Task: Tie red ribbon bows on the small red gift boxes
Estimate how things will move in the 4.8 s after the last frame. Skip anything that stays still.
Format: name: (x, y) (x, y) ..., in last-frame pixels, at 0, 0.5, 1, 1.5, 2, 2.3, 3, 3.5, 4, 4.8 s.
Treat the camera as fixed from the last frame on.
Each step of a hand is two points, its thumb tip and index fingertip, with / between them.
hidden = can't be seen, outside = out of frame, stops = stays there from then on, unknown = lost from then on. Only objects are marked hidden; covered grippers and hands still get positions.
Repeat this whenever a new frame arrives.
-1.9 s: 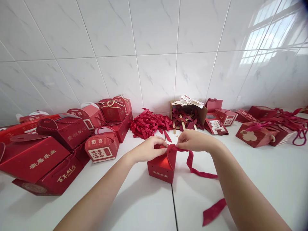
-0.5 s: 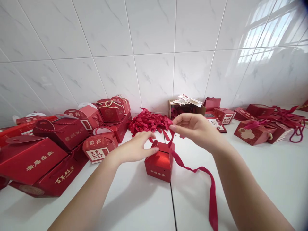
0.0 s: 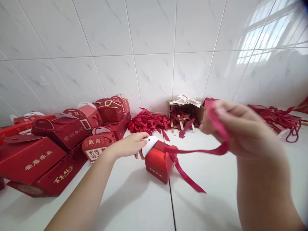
small red gift box with gold lettering: (159, 163) (165, 169) (166, 171) (166, 170) (166, 171) (165, 172) (166, 180) (165, 183) stops
red satin ribbon: (195, 151) (185, 169) (185, 169) (175, 157) (180, 162) (170, 158) (167, 159) (165, 164) (164, 162) (164, 165)
left hand: (151, 142)/(154, 143) (152, 150)/(155, 141) (152, 148)/(155, 150) (134, 146)/(132, 147) (164, 149)/(159, 148) (158, 160)/(153, 161) (146, 152)/(135, 162) (137, 175)/(133, 181) (138, 164)/(143, 159) (143, 116)/(147, 115)
right hand: (213, 113)/(209, 123) (160, 150)/(165, 153) (158, 149)/(160, 152) (164, 142)/(164, 143) (177, 161)/(181, 152) (175, 163)/(181, 151) (199, 153)/(202, 161) (199, 168)/(199, 172) (192, 171)/(189, 153) (189, 111)/(184, 118)

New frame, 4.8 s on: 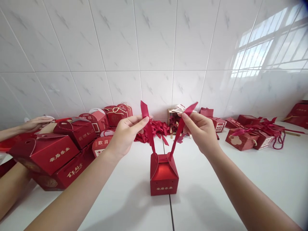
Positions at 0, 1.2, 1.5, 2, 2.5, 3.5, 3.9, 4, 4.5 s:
small red gift box with gold lettering: (164, 176) (164, 176) (164, 176) (164, 176) (164, 175) (166, 185) (165, 185) (166, 186) (228, 142)
red satin ribbon: (164, 156) (161, 139) (160, 140) (165, 161) (163, 165) (165, 167) (166, 168) (164, 167) (163, 168)
left hand: (150, 118)/(152, 118) (159, 136)/(155, 130) (154, 130)/(154, 130) (119, 153)/(125, 155) (155, 161)/(148, 163) (162, 167)/(168, 167) (160, 167)/(170, 174) (160, 166)/(166, 173) (154, 164)/(152, 171)
right hand: (182, 116)/(179, 121) (166, 135)/(157, 138) (169, 138)/(159, 140) (205, 159)/(210, 167) (174, 159)/(170, 151) (165, 167)/(168, 174) (171, 174)/(172, 172) (172, 174)/(173, 173) (179, 169)/(182, 172)

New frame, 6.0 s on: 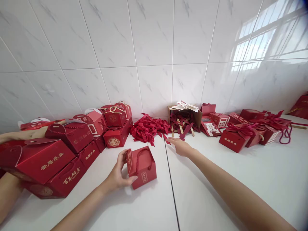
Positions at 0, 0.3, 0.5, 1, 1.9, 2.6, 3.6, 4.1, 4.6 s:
small red gift box with rope handle: (141, 167) (144, 167) (151, 167) (162, 156) (165, 147) (164, 151) (164, 154) (165, 147) (165, 151)
red satin ribbon: (167, 139) (167, 139) (168, 131) (204, 149) (203, 151) (193, 150) (173, 146) (184, 140) (199, 152)
left hand: (136, 174)/(129, 151) (138, 178)/(133, 151) (145, 177)/(143, 148) (163, 155)/(159, 153) (157, 152)/(157, 152) (165, 147)/(167, 145) (165, 144)/(168, 146) (158, 139)/(156, 130) (157, 143)/(155, 146)
right hand: (175, 147)/(167, 142) (167, 143)/(168, 144) (173, 127)/(174, 129) (260, 83)/(257, 100) (175, 137)/(181, 144) (173, 140)/(173, 142) (170, 143)/(171, 146) (177, 130)/(177, 135) (203, 125)/(204, 134)

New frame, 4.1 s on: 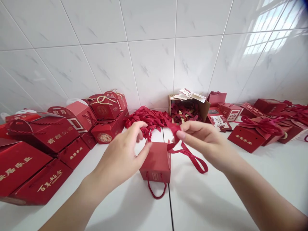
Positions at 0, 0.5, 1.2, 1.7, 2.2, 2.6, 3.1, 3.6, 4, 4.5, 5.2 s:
small red gift box with rope handle: (156, 164) (159, 162) (171, 168) (171, 169) (170, 169) (175, 168) (171, 175) (166, 210) (166, 200) (163, 210) (163, 210)
red satin ribbon: (189, 154) (214, 176) (189, 172) (188, 173) (189, 178) (162, 153) (170, 158) (164, 163) (164, 165) (164, 156) (164, 158)
left hand: (150, 143)/(149, 129) (150, 146)/(148, 148) (159, 153)/(159, 150) (162, 153)/(159, 142) (157, 148)/(154, 155) (134, 137)/(130, 140) (158, 153)/(156, 157) (142, 161)/(135, 172) (147, 168)/(140, 174) (135, 194)/(141, 164) (145, 188)/(147, 173)
right hand: (177, 135)/(178, 142) (223, 128)/(221, 142) (167, 147)/(172, 154) (164, 150)/(169, 157) (164, 152)/(166, 159) (190, 130)/(186, 129) (182, 158)/(184, 149) (184, 161)/(194, 167) (193, 171)/(190, 180) (191, 182)/(187, 177) (203, 158)/(202, 158)

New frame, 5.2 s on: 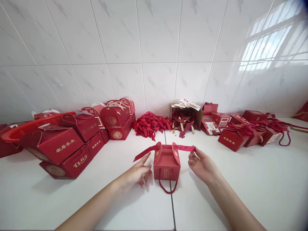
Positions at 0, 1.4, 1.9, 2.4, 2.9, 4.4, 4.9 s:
red satin ribbon: (167, 147) (179, 128) (170, 116) (164, 134) (161, 132) (166, 152) (167, 155)
left hand: (152, 165)/(153, 158) (159, 104)/(163, 105) (170, 116)/(165, 120) (159, 125)/(160, 123) (157, 127)/(165, 120) (164, 152)/(156, 146) (154, 151)/(151, 155)
right hand: (194, 148)/(194, 148) (188, 103)/(183, 103) (170, 121)/(165, 120) (180, 126)/(166, 129) (178, 127)/(166, 125) (173, 155)/(169, 144) (187, 154)/(199, 163)

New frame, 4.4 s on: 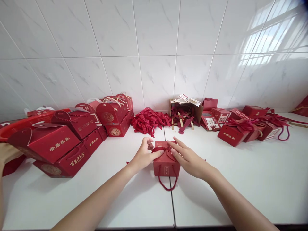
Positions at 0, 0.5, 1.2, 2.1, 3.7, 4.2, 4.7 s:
small red gift box with rope handle: (167, 160) (168, 161) (168, 172) (164, 165) (220, 144) (232, 137) (232, 137)
red satin ribbon: (165, 150) (167, 152) (167, 155) (163, 155) (225, 134) (237, 130) (237, 130)
left hand: (163, 149)/(155, 143) (153, 148)/(150, 152) (163, 158)/(169, 164) (151, 151)/(151, 154) unknown
right hand: (172, 152)/(168, 141) (187, 151)/(200, 160) (167, 157)/(169, 164) (179, 156)/(180, 156) (219, 145)/(228, 135) (202, 135)/(207, 123) (183, 139)/(185, 128)

